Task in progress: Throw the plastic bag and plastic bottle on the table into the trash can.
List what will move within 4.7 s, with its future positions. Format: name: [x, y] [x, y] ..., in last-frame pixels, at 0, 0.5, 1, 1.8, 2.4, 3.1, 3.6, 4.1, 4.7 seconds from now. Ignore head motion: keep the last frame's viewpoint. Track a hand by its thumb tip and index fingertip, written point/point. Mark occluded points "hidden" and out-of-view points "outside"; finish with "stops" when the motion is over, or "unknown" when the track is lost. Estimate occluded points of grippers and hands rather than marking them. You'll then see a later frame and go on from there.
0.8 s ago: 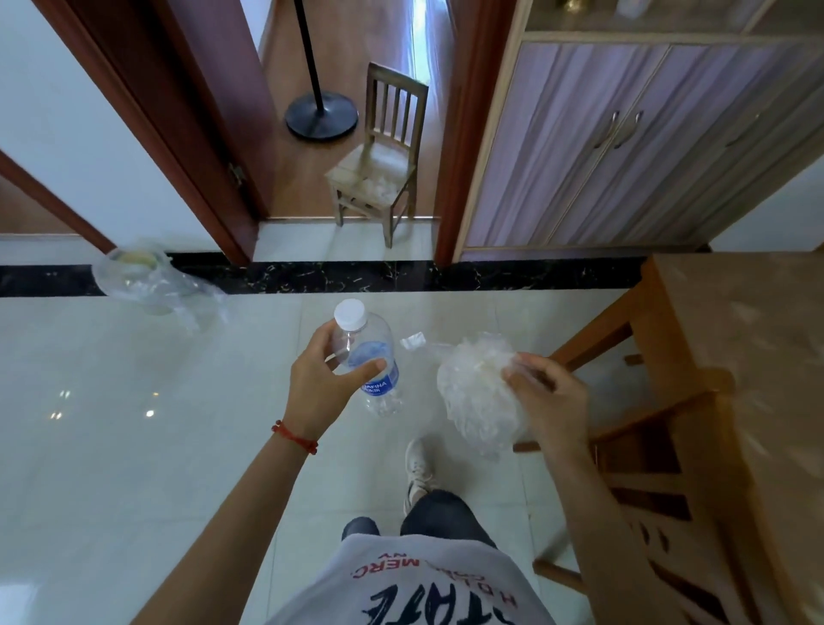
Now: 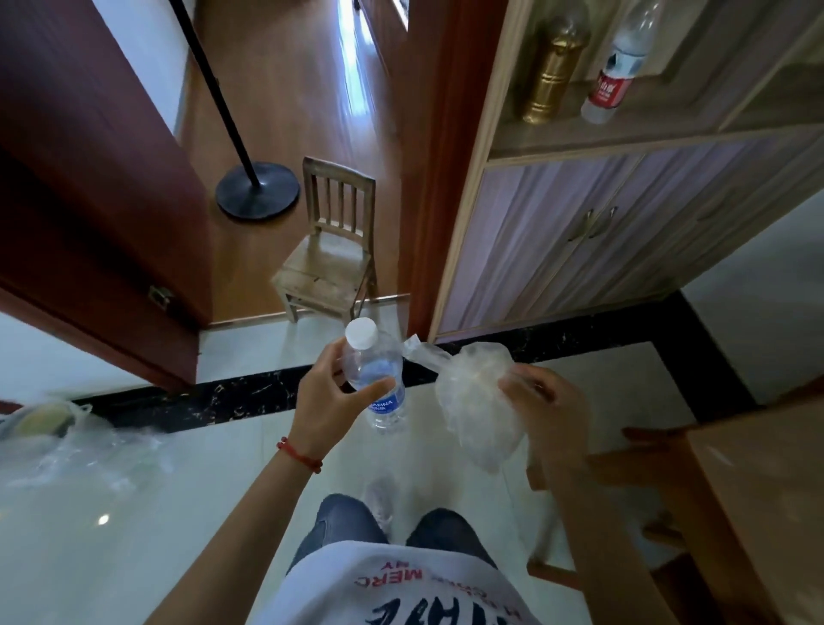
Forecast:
clear plastic bottle with blue label: [377, 376] [441, 272] [534, 232] [658, 219] [808, 201] outside outside outside outside
knotted white plastic bag: [479, 402] [518, 306] [594, 290] [694, 294] outside outside outside outside outside
left hand: [395, 379]/[359, 338] [454, 274]/[429, 240] [551, 231]/[535, 214] [668, 225]/[677, 206] [822, 201]/[817, 191] outside outside outside outside
right hand: [503, 382]/[505, 371] [539, 290]/[540, 282] [624, 287]/[629, 277] [725, 301]/[736, 300] outside outside outside outside outside

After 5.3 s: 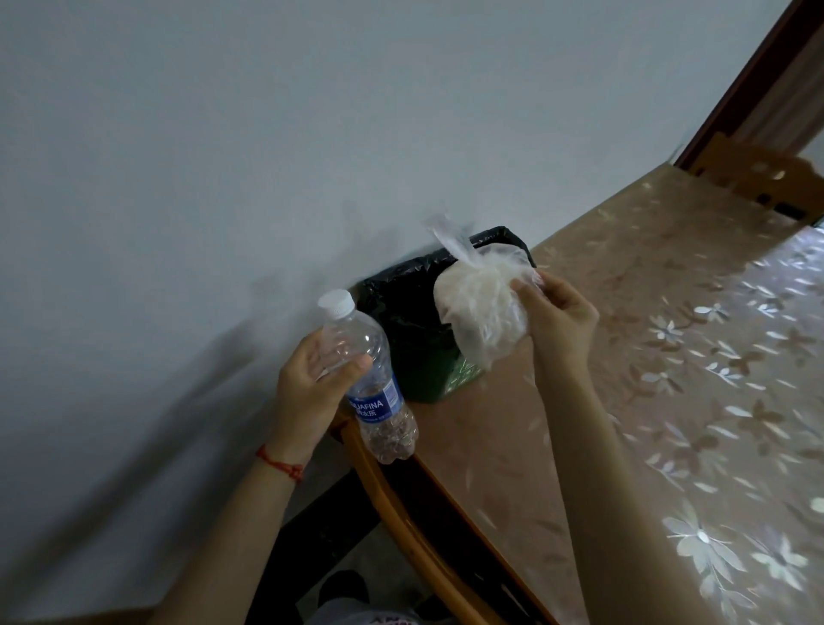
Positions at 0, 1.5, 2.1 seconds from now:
clear plastic bottle with blue label: [368, 380] [401, 273] [404, 285]
left hand: [373, 358]/[349, 327] [380, 225]/[355, 215] [406, 261]/[371, 261]
right hand: [513, 284]/[518, 275] [474, 444]/[481, 410] [472, 445]/[477, 418]

